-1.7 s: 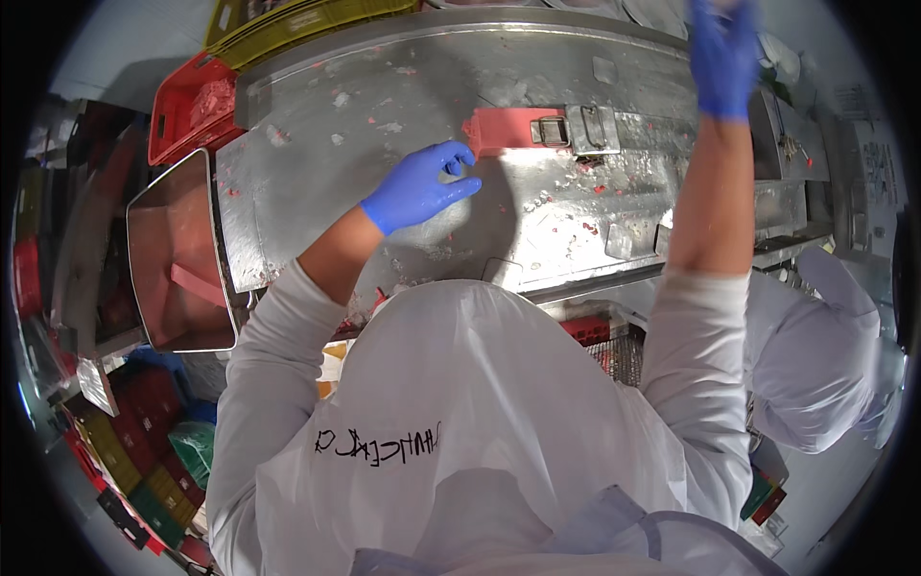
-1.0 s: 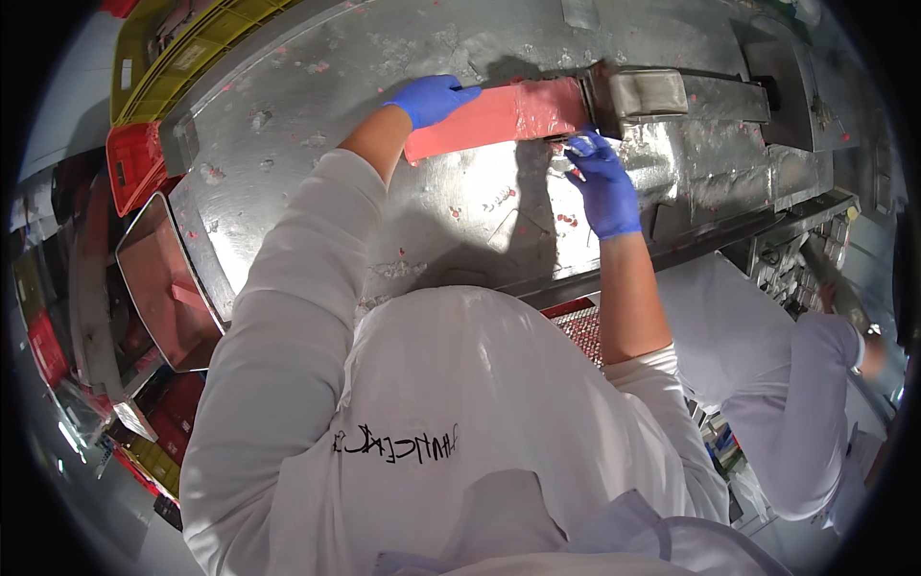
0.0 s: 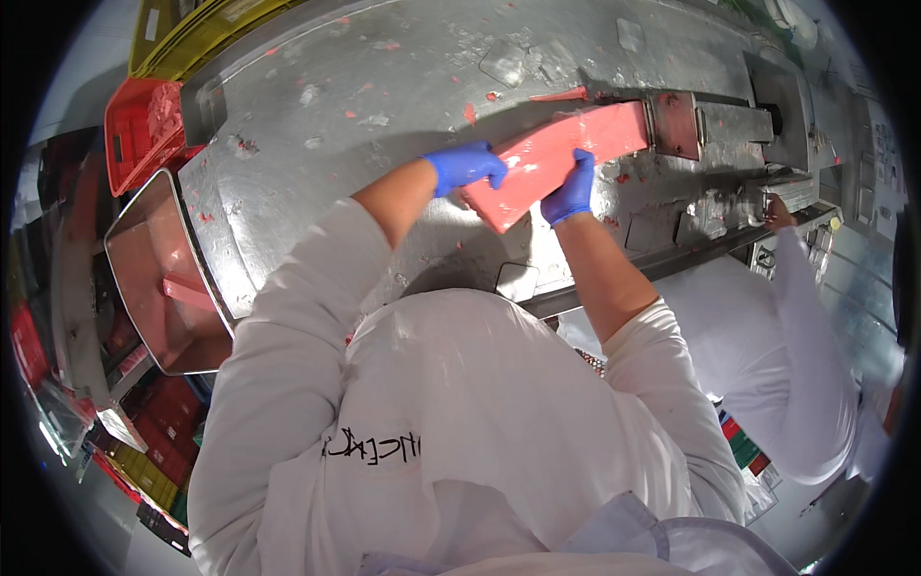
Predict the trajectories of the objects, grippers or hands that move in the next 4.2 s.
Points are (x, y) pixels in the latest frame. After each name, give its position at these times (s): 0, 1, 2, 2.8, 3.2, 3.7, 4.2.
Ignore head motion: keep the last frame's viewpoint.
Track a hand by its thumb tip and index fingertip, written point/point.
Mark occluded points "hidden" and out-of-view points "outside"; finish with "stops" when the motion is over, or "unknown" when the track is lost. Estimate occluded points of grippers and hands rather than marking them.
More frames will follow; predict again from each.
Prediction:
long pink meat loaf: (554, 156) (370, 216) (371, 211) (168, 337) hidden hidden hidden
clear plastic sleeve: (568, 147) (415, 208) (417, 201) (200, 302) (287, 282) (330, 286) (332, 308)
left hand: (494, 183)/(496, 172) (353, 236)/(335, 192) (350, 242)/(338, 202) (241, 282)/(222, 260) (272, 268)/(269, 248) (210, 299)/(216, 277) (265, 295)/(270, 300)
right hand: (575, 149)/(551, 139) (540, 202)/(532, 191) (579, 179)/(564, 180) (238, 293)/(238, 279) (401, 330)/(383, 308) (517, 294)/(511, 290) (429, 366)/(431, 364)

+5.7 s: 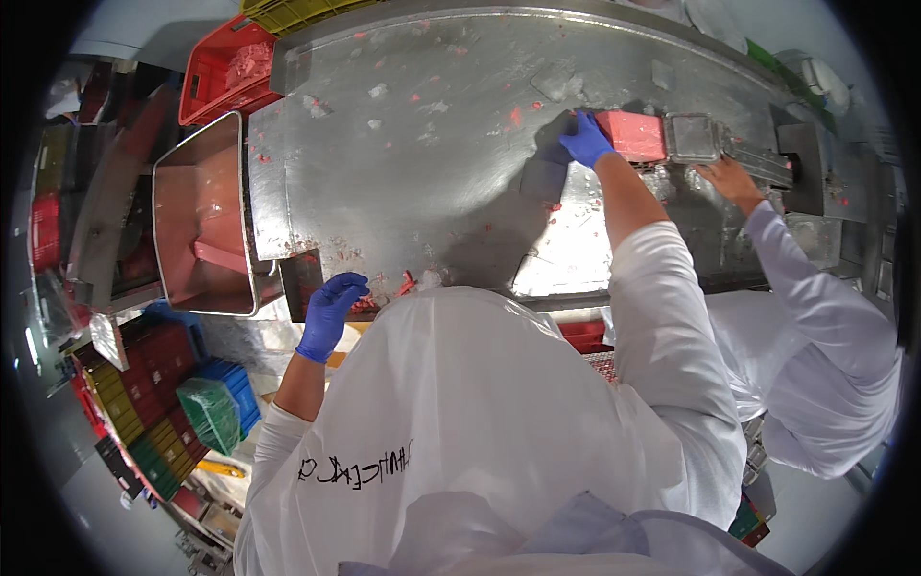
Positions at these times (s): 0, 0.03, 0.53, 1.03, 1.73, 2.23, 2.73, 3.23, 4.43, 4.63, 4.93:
long pink meat loaf: (630, 135) (630, 135) (630, 135) (603, 122) (524, 153) (381, 198) (376, 207) (259, 232) (219, 263) stops
clear plastic sleeve: hidden hidden (620, 135) (616, 140) (552, 153) (422, 195) (423, 208) (324, 232) (350, 27) (437, 78) (411, 166)
small square metal plate: (590, 127) (586, 130) (562, 237) (582, 255) hidden hidden hidden hidden hidden hidden hidden
left hand: (355, 290)/(360, 282) (357, 289)/(363, 280) (454, 208)/(453, 192) (560, 130)/(555, 117) (441, 200)/(461, 184) (373, 223)/(361, 171) (384, 227)/(375, 182) (318, 238)/(309, 208) (387, 111)/(387, 85) (472, 234)/(475, 207) (465, 239)/(472, 218)
right hand: (553, 134)/(571, 112) (541, 134)/(563, 113) (550, 256)/(547, 232) (602, 157)/(592, 152) (495, 195)/(487, 193) (514, 166)/(531, 146) (520, 229)/(519, 206) (339, 225)/(335, 222) outside (428, 115)/(454, 89) (485, 247)/(465, 227)

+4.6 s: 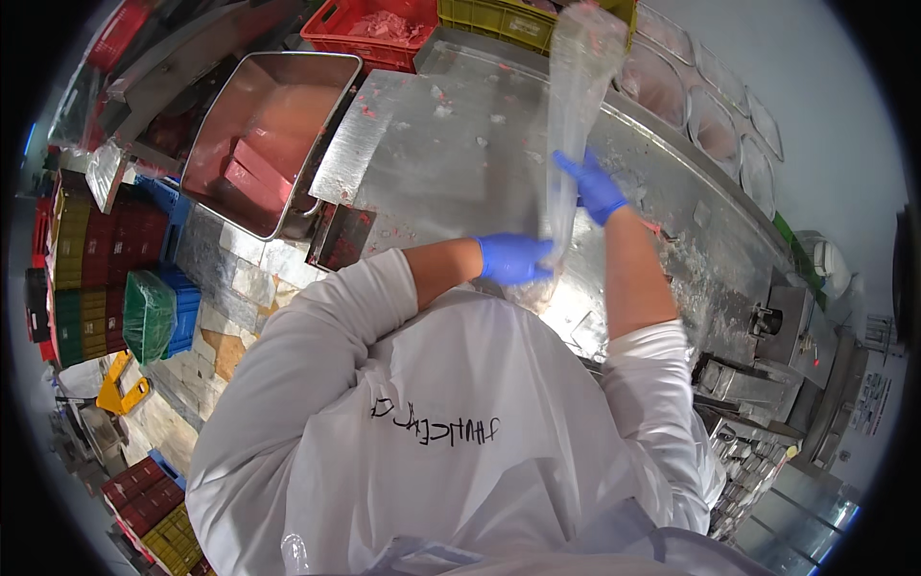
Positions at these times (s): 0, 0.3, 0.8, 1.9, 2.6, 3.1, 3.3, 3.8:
clear plastic sleeve: (571, 137) (512, 189) (505, 242) (487, 238) (497, 262) (850, 207) hidden hidden
small square metal plate: hidden hidden hidden hidden (619, 220) (619, 220) (595, 224) hidden
left hand: (539, 263)/(546, 245) (532, 264)/(542, 251) (405, 242)/(403, 239) (484, 232)/(476, 247) (489, 252)/(496, 232) (569, 235)/(577, 214) (555, 241)/(557, 219) (573, 283)/(578, 276)
right hand: (558, 159)/(572, 152) (536, 280)/(525, 257) (621, 266)/(615, 251) (518, 233)/(509, 202) (496, 283)/(494, 257) (790, 207)/(786, 201) (678, 227)/(672, 224) (674, 294)/(675, 280)

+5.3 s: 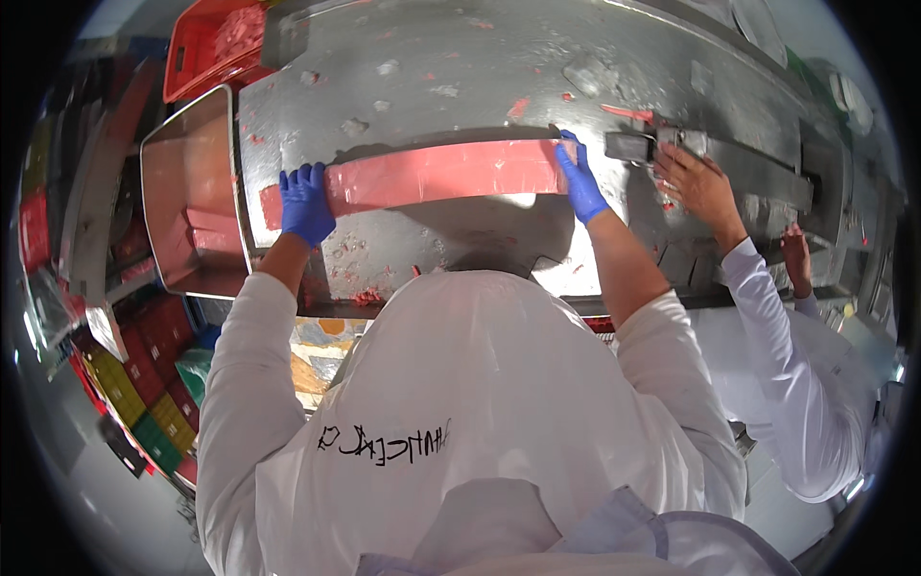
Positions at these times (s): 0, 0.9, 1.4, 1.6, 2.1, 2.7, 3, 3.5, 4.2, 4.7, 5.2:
long pink meat loaf: (429, 171) (368, 221) (366, 207) (305, 224) (174, 296) (177, 306) (177, 306) (177, 306) hidden hidden hidden
clear plastic sleeve: (468, 168) (461, 190) (468, 189) (405, 184) (252, 226) (338, 250) (341, 234) (354, 239) hidden hidden hidden
small square metal plate: hidden hidden hidden hidden hidden hidden hidden hidden hidden (589, 199) (605, 232)
left hand: (324, 204)/(321, 165) (329, 200)/(322, 164) (328, 197)/(328, 161) (294, 203)/(285, 164) (254, 229)/(240, 204) (253, 226)/(235, 207) (261, 217)/(254, 192) (280, 188)/(303, 183) (480, 180)/(502, 141) (483, 169)/(487, 158) (582, 110)/(570, 91)
right hand: (562, 153)/(570, 137) (633, 213)/(629, 213) (623, 204)/(618, 210) (544, 190)/(539, 200) (249, 219)/(268, 206) (476, 309)/(464, 272) (526, 249)/(528, 243) (463, 284)/(458, 288) (817, 62)/(831, 52) (597, 200)/(588, 196) (591, 253)/(598, 225)

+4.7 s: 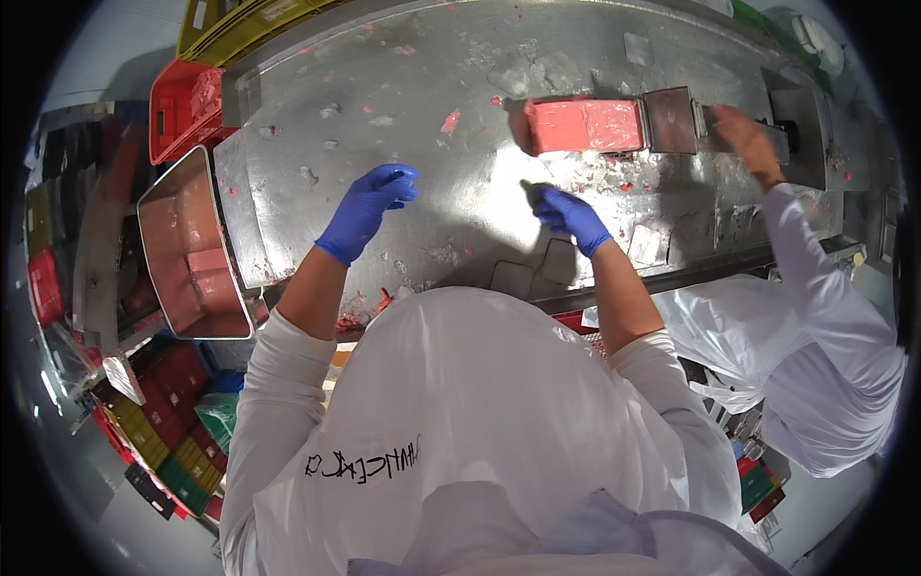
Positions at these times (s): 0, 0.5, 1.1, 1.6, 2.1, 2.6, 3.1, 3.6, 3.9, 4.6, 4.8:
long pink meat loaf: (583, 125) (583, 125) (550, 156) (438, 188) (349, 219) (312, 233) (207, 295) stops
clear plastic sleeve: hidden (601, 126) (571, 156) (471, 167) (388, 214) (350, 232) (222, 288) (268, 270) (257, 167) (352, 269) (366, 266)
small square metal plate: (538, 196) (564, 227) hidden hidden hidden hidden hidden hidden hidden hidden hidden
left hand: (408, 185)/(415, 175) (504, 109)/(493, 93) (514, 209)/(516, 188) (324, 242)/(325, 197) (345, 235)/(327, 195) (307, 250)/(293, 217) (271, 265)/(259, 249) (271, 273)/(267, 256) (281, 238)/(266, 206) (330, 257)/(332, 245) (320, 285)/(321, 277)
right hand: (545, 195)/(540, 193) (552, 250)/(557, 221) (598, 158)/(582, 145) (463, 214)/(468, 194) (513, 204)/(508, 204) (473, 219)/(467, 213) (272, 268)/(269, 248) (384, 218)/(360, 168) unknown

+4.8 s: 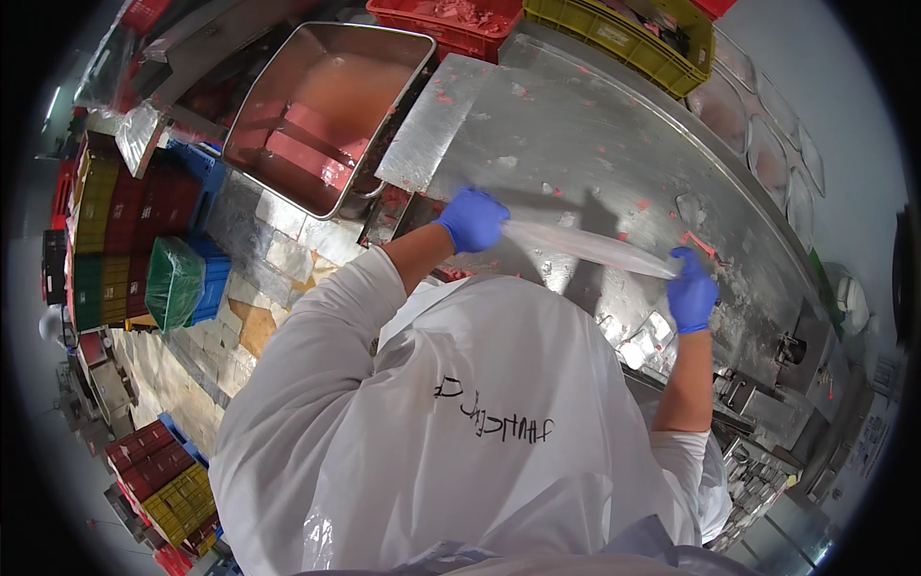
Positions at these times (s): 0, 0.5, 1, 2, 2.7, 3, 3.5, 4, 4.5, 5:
long pink meat loaf: hidden hidden (722, 267) (722, 267) (722, 267) (722, 267) (717, 254) (704, 278) (707, 237) (609, 188)
clear plastic sleeve: (587, 246) (520, 182) (560, 178) (580, 240) (885, 248) hidden hidden hidden hidden hidden
clear plastic sleeve: hidden hidden hidden hidden hidden hidden (716, 275) (693, 289) (691, 261) (597, 227)
left hand: (498, 230)/(497, 226) (486, 148)/(494, 134) (537, 217)/(554, 183) (568, 235)/(572, 199) (595, 259)/(604, 231) (583, 261)/(585, 247) (688, 233)/(685, 217) (670, 295)/(663, 277) (620, 241)/(617, 242) (514, 202)/(536, 160)
right hand: (682, 278)/(678, 254) (607, 299)/(609, 287) (579, 290)/(589, 254) (576, 280)/(579, 241) (830, 267)/(848, 266) (689, 286)/(679, 285) (706, 305)/(693, 291) (706, 293)/(700, 280) (666, 260)/(650, 248) (655, 248)/(667, 241)

